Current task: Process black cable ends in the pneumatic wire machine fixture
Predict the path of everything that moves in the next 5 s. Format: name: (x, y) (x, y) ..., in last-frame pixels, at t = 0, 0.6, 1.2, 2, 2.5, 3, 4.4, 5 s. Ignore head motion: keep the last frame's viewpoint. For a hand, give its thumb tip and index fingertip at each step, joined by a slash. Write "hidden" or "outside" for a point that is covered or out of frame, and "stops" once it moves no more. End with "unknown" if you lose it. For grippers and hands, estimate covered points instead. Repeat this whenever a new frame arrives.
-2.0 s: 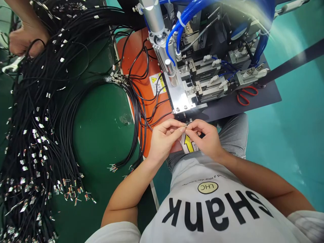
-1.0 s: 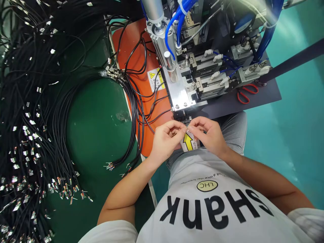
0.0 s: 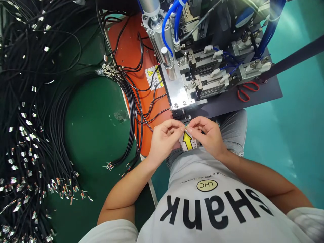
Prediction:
left hand: (187, 127)/(184, 130) (189, 128)/(185, 131) (180, 125)/(184, 121) (178, 124)/(186, 117) (180, 123)/(187, 115) (180, 124)/(186, 117) (180, 125)/(186, 118) (182, 125)/(186, 117)
right hand: (187, 129)/(189, 130) (187, 127)/(188, 129) (191, 115)/(193, 118) stops

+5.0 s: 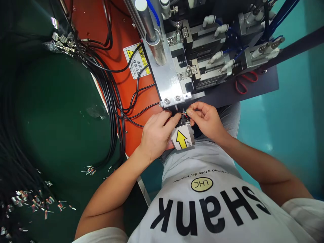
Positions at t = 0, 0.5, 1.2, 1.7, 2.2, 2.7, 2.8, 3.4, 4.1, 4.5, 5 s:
right hand: (186, 111)/(189, 114) (186, 111)/(189, 114) (188, 111)/(189, 114) (187, 111)/(188, 112) (186, 111)/(187, 113) (187, 111)/(187, 110) (186, 111)/(186, 111) (189, 111)/(189, 114) (187, 110)/(189, 113) (188, 117)/(189, 118) (187, 113)/(189, 117)

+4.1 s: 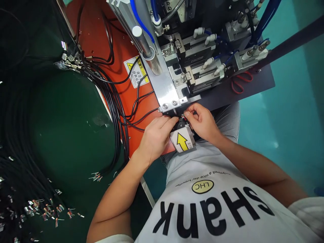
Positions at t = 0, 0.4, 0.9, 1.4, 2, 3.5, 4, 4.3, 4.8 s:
black cable: (125, 119) (125, 118) (125, 119) (126, 118) (127, 119) (116, 119) stops
black cable: hidden hidden hidden hidden hidden hidden hidden (105, 127) (109, 121)
left hand: (170, 126)/(180, 120) (171, 126)/(179, 119) (175, 128)/(179, 118) (175, 128)/(180, 118) (175, 129)/(181, 117) (160, 141)/(164, 125) (159, 139)/(156, 120) (122, 149)/(122, 149) (145, 152)/(154, 143)
right hand: (185, 113)/(187, 116) (186, 119)/(187, 120) (185, 116)/(188, 119) (183, 112)/(186, 116) (183, 112)/(187, 116) (184, 114)/(187, 118) (200, 123)/(198, 123) (203, 128)/(200, 128) (204, 136)/(202, 136)

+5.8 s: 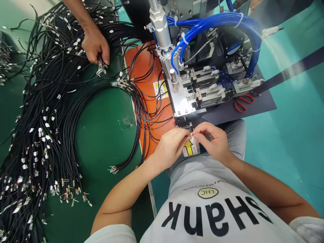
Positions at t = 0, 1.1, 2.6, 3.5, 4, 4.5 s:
black cable: (148, 126) (152, 122) (149, 119) stops
left hand: (189, 139)/(191, 137) (190, 137)/(185, 132) (188, 131)/(186, 132) (189, 130)/(186, 134) (190, 133)/(188, 133) (183, 131)/(186, 127)
right hand: (195, 133)/(194, 134) (192, 128)/(194, 131) (189, 134)/(190, 133) (191, 133)/(188, 130) (191, 131)/(192, 133) (192, 123)/(194, 126)

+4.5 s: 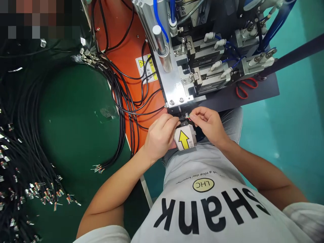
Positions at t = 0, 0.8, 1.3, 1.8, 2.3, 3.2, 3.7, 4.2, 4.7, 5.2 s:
left hand: (177, 127)/(181, 122) (184, 127)/(187, 120) (188, 127)/(187, 125) (187, 135)/(188, 130) (177, 121)/(180, 119) (174, 122)/(183, 117) (176, 123)/(183, 117) stops
right hand: (189, 116)/(191, 119) (191, 118)/(192, 122) (189, 123)/(191, 126) (191, 127)/(192, 130) (188, 113)/(190, 116) stops

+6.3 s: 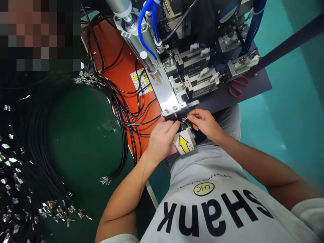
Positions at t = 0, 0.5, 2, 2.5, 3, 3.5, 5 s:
black cable: (131, 126) (130, 127) (120, 131) (120, 131) hidden hidden hidden
black cable: hidden hidden hidden (116, 127) (127, 118) (128, 115) (132, 122)
left hand: (175, 129)/(181, 123) (176, 130)/(180, 123) (163, 145)/(161, 129) (133, 146)/(131, 145) (157, 146)/(163, 140) (171, 140)/(174, 135) (181, 139)/(183, 134)
right hand: (186, 116)/(187, 120) (189, 121)/(188, 125) (193, 115)/(191, 121) (205, 123)/(202, 125) (204, 132)/(202, 134) (191, 144)/(185, 137) (183, 136)/(186, 135)

